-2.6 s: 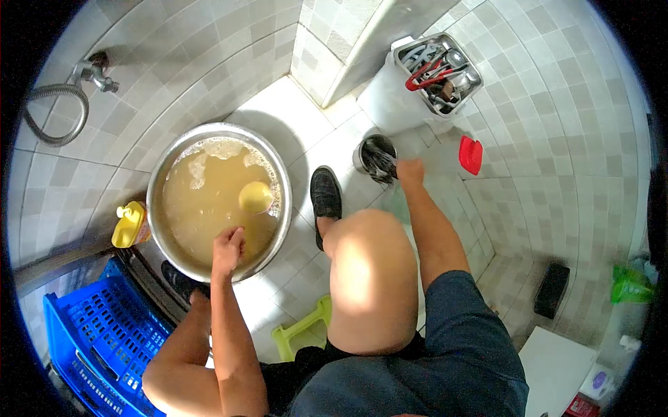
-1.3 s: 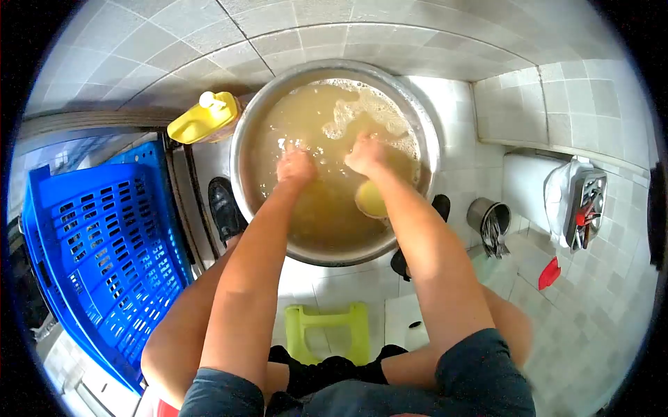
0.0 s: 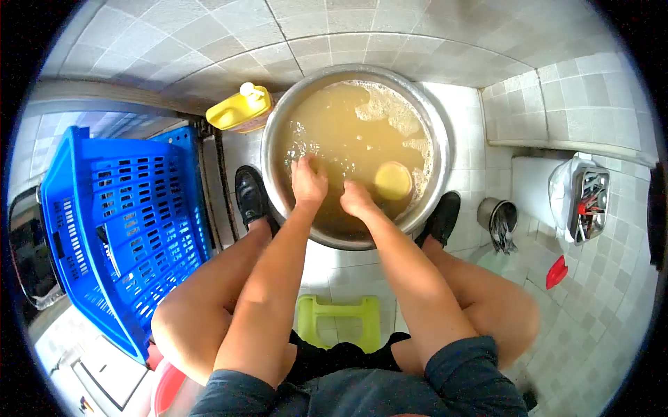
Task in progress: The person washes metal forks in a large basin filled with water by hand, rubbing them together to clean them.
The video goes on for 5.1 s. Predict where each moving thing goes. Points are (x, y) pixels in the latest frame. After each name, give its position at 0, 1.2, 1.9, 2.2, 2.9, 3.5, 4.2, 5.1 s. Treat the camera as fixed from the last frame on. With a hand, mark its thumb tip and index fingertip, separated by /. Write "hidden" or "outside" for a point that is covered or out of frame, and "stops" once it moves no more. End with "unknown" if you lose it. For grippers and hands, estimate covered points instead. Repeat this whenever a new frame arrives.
bunch of metal forks: hidden hidden (349, 191) (344, 190) (339, 187) (350, 191) (347, 198) (345, 172)
left hand: (321, 167)/(312, 160) (339, 189)/(342, 195) (353, 194)/(357, 200) (348, 195)/(350, 199) (338, 187)/(344, 189) (351, 193)/(356, 198) (344, 184)/(356, 200) (339, 182)/(345, 183)
right hand: (344, 194)/(344, 189) (352, 183)/(353, 191) (376, 159)/(367, 169) (373, 157)/(366, 157) (376, 180)/(389, 171) (349, 167)/(344, 172) (354, 168)/(348, 175) (341, 173)/(343, 176)

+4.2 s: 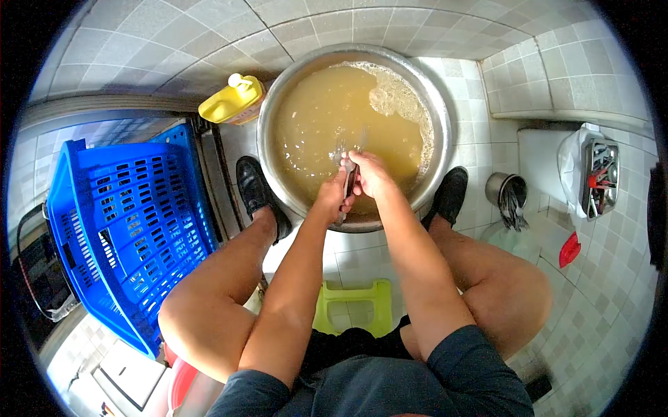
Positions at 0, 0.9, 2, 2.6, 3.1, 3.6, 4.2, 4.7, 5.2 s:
bunch of metal forks: (348, 179) (344, 154) (346, 166) (351, 174) (355, 172) (356, 182) (352, 175) (347, 169) (352, 165)
left hand: (343, 165)/(357, 181) (338, 164)/(345, 165) (332, 164)/(338, 163) (340, 165)/(345, 165) (325, 145)/(329, 154) (344, 155)/(349, 157) (338, 136)/(344, 151) (338, 148)/(339, 148) (345, 144)/(352, 158)
right hand: (353, 148)/(347, 157) (341, 155)/(343, 158) (349, 154)/(344, 168) (345, 163)/(339, 171) (345, 168)/(345, 180) (348, 171)/(347, 181) (342, 168)/(341, 178) (347, 158)/(341, 169) (349, 157)/(345, 166)

